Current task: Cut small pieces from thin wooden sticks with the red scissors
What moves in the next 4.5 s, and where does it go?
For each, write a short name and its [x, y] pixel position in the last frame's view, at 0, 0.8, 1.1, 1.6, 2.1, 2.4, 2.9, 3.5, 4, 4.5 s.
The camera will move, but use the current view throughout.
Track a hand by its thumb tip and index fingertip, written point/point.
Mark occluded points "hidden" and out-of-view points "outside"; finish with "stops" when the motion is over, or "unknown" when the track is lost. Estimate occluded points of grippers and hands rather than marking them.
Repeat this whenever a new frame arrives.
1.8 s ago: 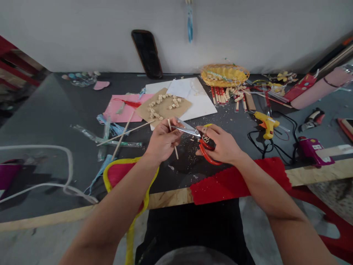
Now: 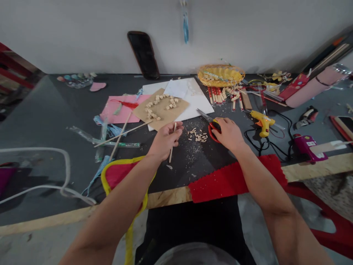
scissors with red and yellow handles: [212, 122] [211, 120] [211, 120] [211, 120] [211, 120] [211, 120] [211, 120] [212, 122] [213, 116] [196, 132]
short thin wooden stick: [173, 142] [176, 146] [176, 144] [183, 135] [180, 149] [188, 136] [192, 137] [189, 134] [186, 130] [174, 127]
left hand: [184, 131]/[183, 126] [191, 138]/[192, 133] [189, 135]/[190, 130] [190, 134]/[192, 132] [196, 137]/[196, 139] [197, 139]/[195, 143] [196, 139]/[194, 146] [191, 135]/[194, 139] [188, 131]/[190, 135] [181, 129]/[180, 136]
right hand: [214, 129]/[215, 120] [210, 134]/[200, 132] [210, 132]/[204, 134] [202, 135]/[201, 135] [199, 134]/[197, 137] [197, 137]/[195, 138] [200, 137]/[195, 136] [215, 129]/[215, 121] [213, 126]/[215, 113] [203, 143]/[197, 124]

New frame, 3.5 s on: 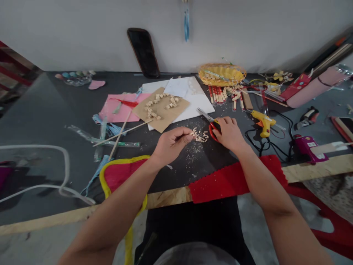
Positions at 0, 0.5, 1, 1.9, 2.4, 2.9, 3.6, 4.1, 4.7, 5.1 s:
scissors with red and yellow handles: [213, 122] [214, 115] [197, 131] [200, 133] [215, 120] stops
short thin wooden stick: [190, 134] [187, 129] [175, 126] [180, 126] [187, 128] [194, 135] [195, 135] [196, 135] [196, 139] [195, 139]
left hand: [193, 135]/[195, 139] [189, 131]/[191, 134] [182, 128]/[181, 135] [182, 127]/[184, 131] [191, 129]/[190, 135] [198, 137]/[196, 145] [200, 138]/[197, 144] [199, 138]/[197, 146] [197, 142]/[195, 149] [196, 143]/[196, 141]
right hand: [216, 129]/[216, 121] [214, 126]/[217, 113] [204, 143]/[199, 124] [202, 144]/[197, 129] [216, 126]/[218, 115] [198, 140]/[196, 136] [199, 137]/[198, 137] [199, 138]/[197, 136] [199, 139]/[198, 142] [199, 137]/[201, 141]

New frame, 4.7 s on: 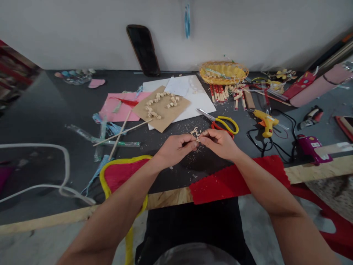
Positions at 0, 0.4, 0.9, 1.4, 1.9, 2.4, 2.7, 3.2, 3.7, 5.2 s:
scissors with red and yellow handles: [215, 121] [215, 121] [215, 121] [215, 121] [215, 121] [215, 121] [215, 121] [221, 107] [194, 134] [195, 137]
short thin wooden stick: [197, 139] [196, 139] [197, 138] [197, 137] [197, 137] [192, 132] [188, 128] [184, 123] [178, 125] [183, 129]
left hand: [198, 142]/[195, 149] [197, 143]/[197, 140] [195, 141]/[195, 141] [194, 141]/[195, 141] [193, 141]/[194, 143] [191, 135]/[190, 138] [189, 131]/[187, 134] [185, 126]/[185, 128] [185, 125]/[181, 127] [187, 130]/[187, 130]
right hand: [200, 139]/[198, 142] [200, 137]/[202, 141] [200, 136]/[202, 141] [199, 136]/[201, 140] [199, 136]/[201, 140] [211, 128]/[208, 124] [219, 128]/[219, 119] [221, 119]/[226, 105] [198, 150]/[197, 122] [198, 153]/[195, 127]

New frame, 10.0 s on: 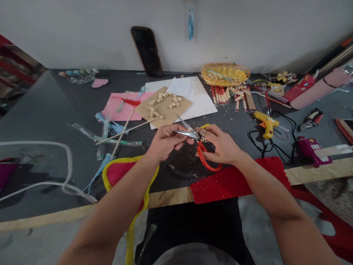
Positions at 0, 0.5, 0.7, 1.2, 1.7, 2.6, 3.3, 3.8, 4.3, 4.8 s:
right hand: [199, 154]/[195, 132] [198, 155]/[194, 130] [198, 155]/[194, 130] [198, 152]/[195, 131] [198, 152]/[195, 132] [198, 152]/[196, 130] [195, 155]/[197, 144] [197, 156]/[194, 131] [198, 154]/[194, 134] [198, 157]/[192, 131]

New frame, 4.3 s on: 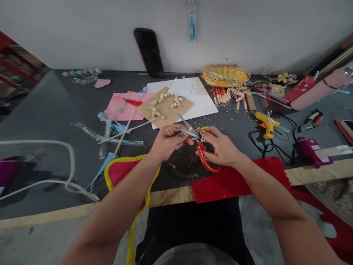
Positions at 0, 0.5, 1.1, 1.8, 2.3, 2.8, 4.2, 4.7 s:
scissors with red and yellow handles: [199, 138] [200, 138] [200, 137] [210, 126] [214, 119] [210, 119] stops
left hand: [194, 134]/[191, 136] [193, 138]/[188, 140] [195, 132]/[193, 135] [190, 130]/[190, 133] [183, 130]/[186, 125] [183, 132]/[189, 130] [183, 133]/[189, 130] [188, 132]/[191, 130]
right hand: [198, 153]/[195, 134] [199, 157]/[193, 131] [196, 155]/[196, 134] [206, 135]/[209, 117] [217, 128]/[220, 115] [201, 93]/[198, 90] [179, 73]/[179, 75] [198, 121]/[200, 124]

